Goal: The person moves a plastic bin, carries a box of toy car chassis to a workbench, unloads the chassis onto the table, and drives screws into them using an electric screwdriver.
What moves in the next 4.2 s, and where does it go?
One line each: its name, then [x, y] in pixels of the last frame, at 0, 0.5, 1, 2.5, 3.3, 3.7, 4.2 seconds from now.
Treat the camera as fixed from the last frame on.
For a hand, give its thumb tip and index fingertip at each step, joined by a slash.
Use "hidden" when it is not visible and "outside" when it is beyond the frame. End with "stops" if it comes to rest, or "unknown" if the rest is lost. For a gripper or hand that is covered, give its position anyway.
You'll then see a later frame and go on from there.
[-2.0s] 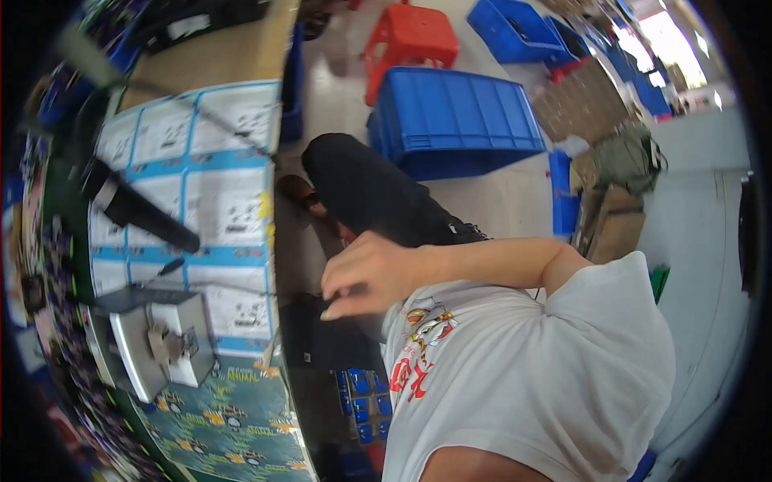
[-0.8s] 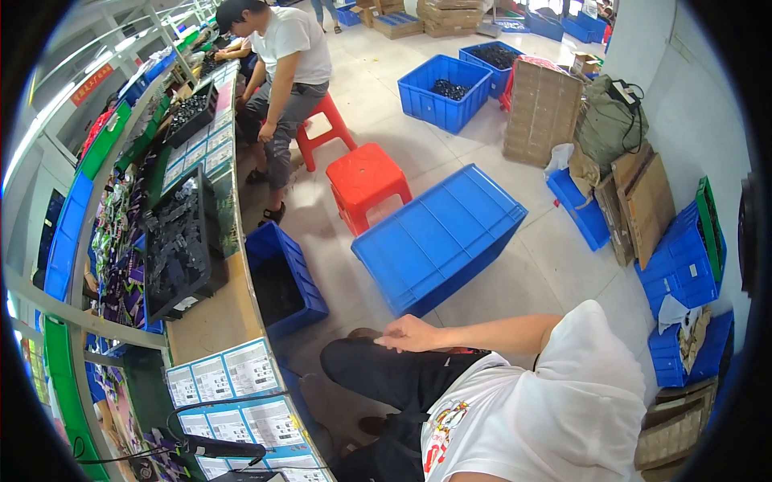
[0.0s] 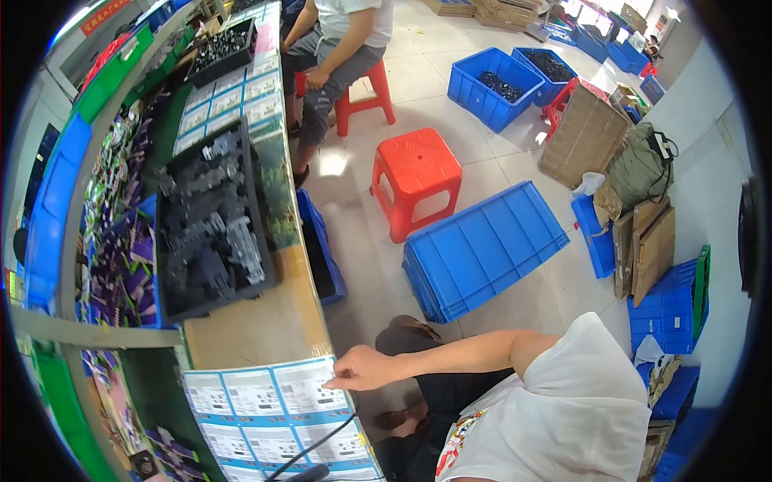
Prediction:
large blue plastic bin: [485, 253] [485, 253] [485, 253] [485, 253] [500, 235] [545, 198] [566, 139]
left hand: [353, 451]/[348, 456] [312, 415]/[305, 417] [334, 401]/[326, 398] [475, 295]/[459, 300] [501, 281]/[486, 297] [587, 219]/[578, 226] [525, 151]/[506, 169]
right hand: [335, 386]/[345, 379] [396, 332]/[415, 318] [514, 359]/[517, 359] [619, 368]/[609, 379] [586, 298]/[579, 312] [590, 209]/[581, 226] [599, 111]/[606, 129]

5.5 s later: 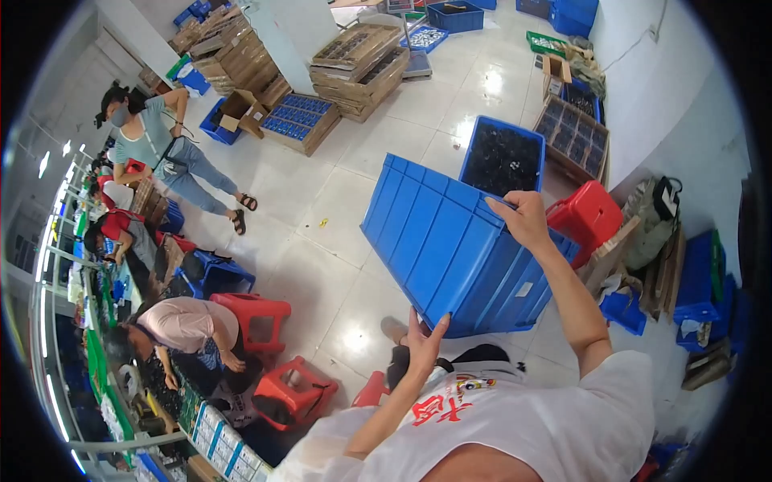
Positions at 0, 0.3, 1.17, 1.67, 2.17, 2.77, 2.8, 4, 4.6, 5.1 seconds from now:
large blue plastic bin: [464, 247] [421, 190] [379, 128] [384, 81] [439, 26] [472, 5] [473, 3] outside [462, 24] [462, 24]
left hand: [445, 315]/[417, 301] [386, 246]/[370, 240] [347, 148]/[353, 153] [361, 99]/[365, 108] [407, 45]/[408, 54] [415, 29]/[415, 33] [416, 26]/[416, 30] [419, 15]/[418, 20] [431, 7]/[430, 9] [457, 7]/[454, 10]
right hand: [491, 197]/[503, 212] [446, 139]/[456, 156] [368, 85]/[375, 92] [401, 53]/[408, 59] [451, 7]/[455, 11] outside outside outside [486, 19]/[485, 19] [486, 23]/[484, 25]

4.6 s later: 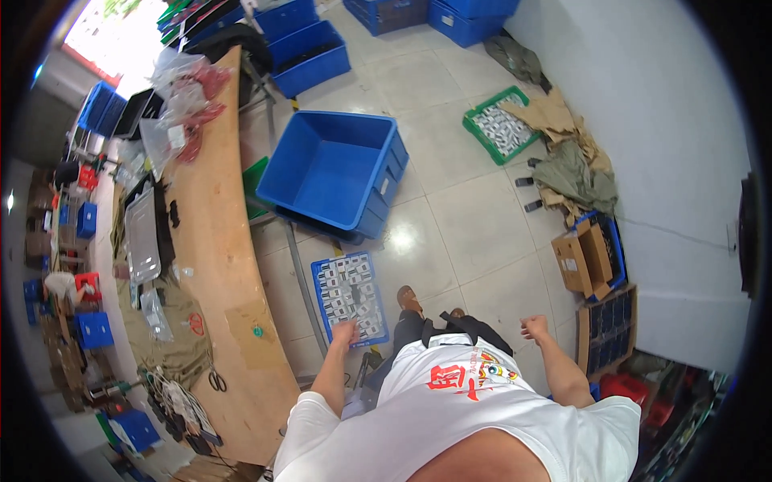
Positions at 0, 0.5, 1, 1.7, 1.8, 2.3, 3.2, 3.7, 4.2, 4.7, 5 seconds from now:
divided cardboard box of toy car chassis: [607, 331] [607, 331] [607, 331] [607, 331] [607, 331] [607, 331] [602, 333] [606, 334] [605, 336] [603, 352] [601, 349]
left hand: [358, 319]/[359, 324] [402, 270]/[397, 276] [499, 268]/[489, 266] [596, 263]/[588, 262] [601, 265]/[594, 264] [615, 292]/[609, 290] [599, 293]/[599, 292] [602, 291]/[602, 291] [613, 290]/[612, 291] [620, 301]/[619, 303] [613, 300]/[612, 302]
right hand: [520, 320]/[521, 326] [530, 342]/[526, 345] [569, 349]/[560, 352] [584, 382]/[576, 380] [586, 383]/[578, 381] [601, 398]/[594, 399] [594, 375]/[591, 376] [598, 376]/[595, 377] [588, 374]/[585, 375] [576, 392]/[574, 393] [577, 388]/[575, 389]

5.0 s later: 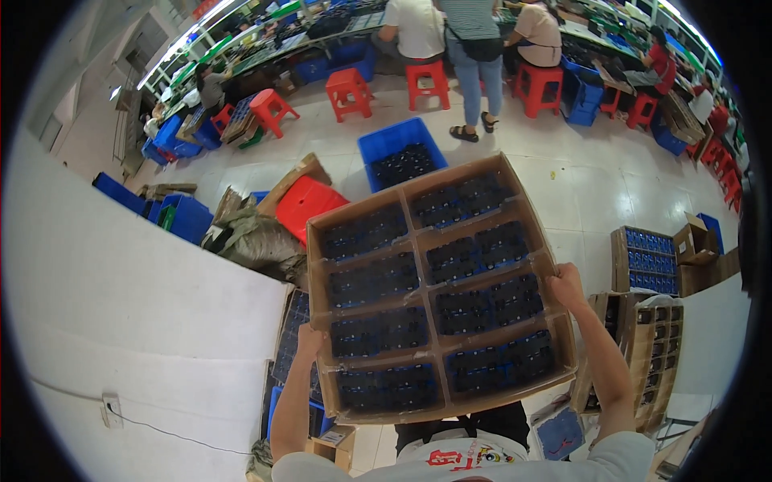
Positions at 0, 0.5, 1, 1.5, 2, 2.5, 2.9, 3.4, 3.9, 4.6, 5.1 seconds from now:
divided cardboard box of toy car chassis: [432, 292] [435, 292] [428, 282] [395, 251] [379, 242] [374, 243] [373, 241] [370, 254] [351, 237] [331, 200] [327, 192]
left hand: [324, 335]/[326, 330] [331, 325]/[331, 318] [327, 337]/[323, 325] [328, 360]/[324, 356] [340, 367]/[336, 364] [347, 371]/[340, 366] [348, 373]/[340, 368] [333, 359]/[329, 354] [296, 313]/[293, 308] [271, 257]/[270, 252] [278, 244]/[277, 240]
right hand: [550, 280]/[552, 280] [554, 275]/[555, 275] [532, 241]/[535, 240] [446, 173]/[446, 172] [410, 161]/[410, 161] [399, 159]/[398, 162] [402, 163]/[401, 166] [418, 168]/[415, 168] [427, 178]/[427, 175] [402, 158]/[405, 158] [392, 154]/[395, 156]

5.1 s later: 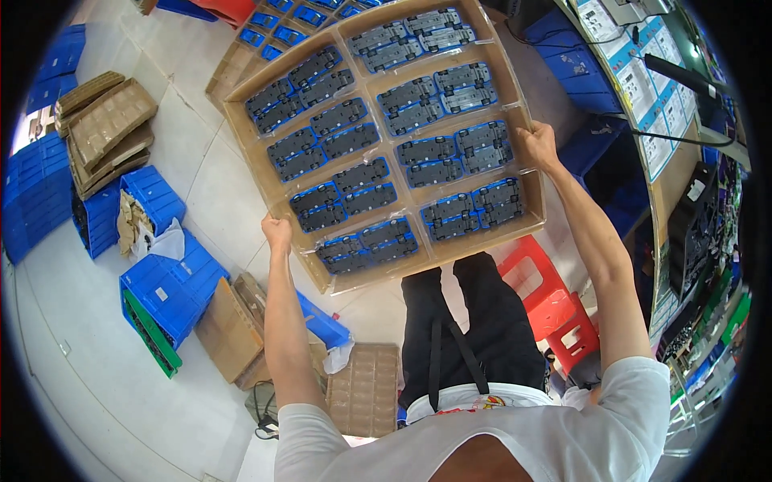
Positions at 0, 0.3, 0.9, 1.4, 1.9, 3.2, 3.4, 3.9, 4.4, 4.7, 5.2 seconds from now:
blue and black toy car chassis: [405, 94] [405, 94] [405, 94] [389, 108] [427, 119] [679, 114] stops
blue and black toy car chassis: [462, 78] [462, 78] [462, 78] [436, 92] [514, 93] [685, 136] stops
blue and black toy car chassis: [414, 117] [414, 117] [414, 117] [414, 117] [414, 117] [414, 117] [414, 117] [414, 117] [414, 121] [409, 116] [416, 101]
blue and black toy car chassis: [469, 100] [469, 100] [469, 100] [469, 100] [469, 100] [469, 100] [469, 100] [469, 100] [458, 108] [452, 110] [470, 75]
left hand: [287, 217]/[285, 208] [293, 215]/[289, 207] [392, 101]/[391, 81] [386, 105]/[386, 95] [430, 120]/[437, 93] [690, 155]/[697, 155] [644, 183]/[646, 176] [410, 124]/[408, 104] [404, 132]/[406, 112] [395, 123]/[401, 108] [403, 112]/[414, 82]
right hand: [517, 130]/[516, 131] [513, 133]/[516, 132] [467, 82]/[456, 68] [450, 88]/[444, 85] [540, 106]/[542, 97] [687, 146]/[689, 148] [687, 177]/[687, 173] [466, 112]/[458, 102] [472, 112]/[461, 98] [464, 113]/[454, 96] [489, 94]/[493, 83]

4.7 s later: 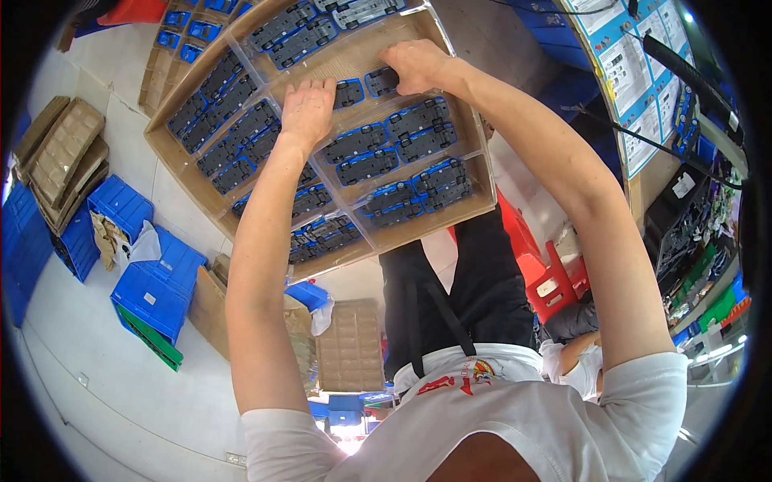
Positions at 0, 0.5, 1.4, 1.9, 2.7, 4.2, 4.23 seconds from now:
blue and black toy car chassis: [338, 95] [330, 109] [655, 166] [662, 156] stops
blue and black toy car chassis: [390, 80] [409, 53] [655, 167] [663, 180] stops
blue and black toy car chassis: [356, 142] [356, 142] [356, 142] [356, 142] [360, 138] [692, 93] [690, 86]
blue and black toy car chassis: [417, 118] [417, 118] [417, 118] [417, 118] [407, 120] [709, 128] [707, 122]
left hand: [322, 108]/[327, 90] [309, 127]/[315, 89] [654, 160]/[652, 155] [625, 223]/[640, 214] [358, 147]/[358, 125] [683, 117]/[680, 109] [682, 107]/[679, 100]
right hand: [403, 84]/[390, 64] [422, 79]/[431, 59] [642, 170]/[649, 174] [661, 205]/[670, 199] [419, 122]/[410, 111] [702, 138]/[699, 136] [701, 128]/[699, 127]

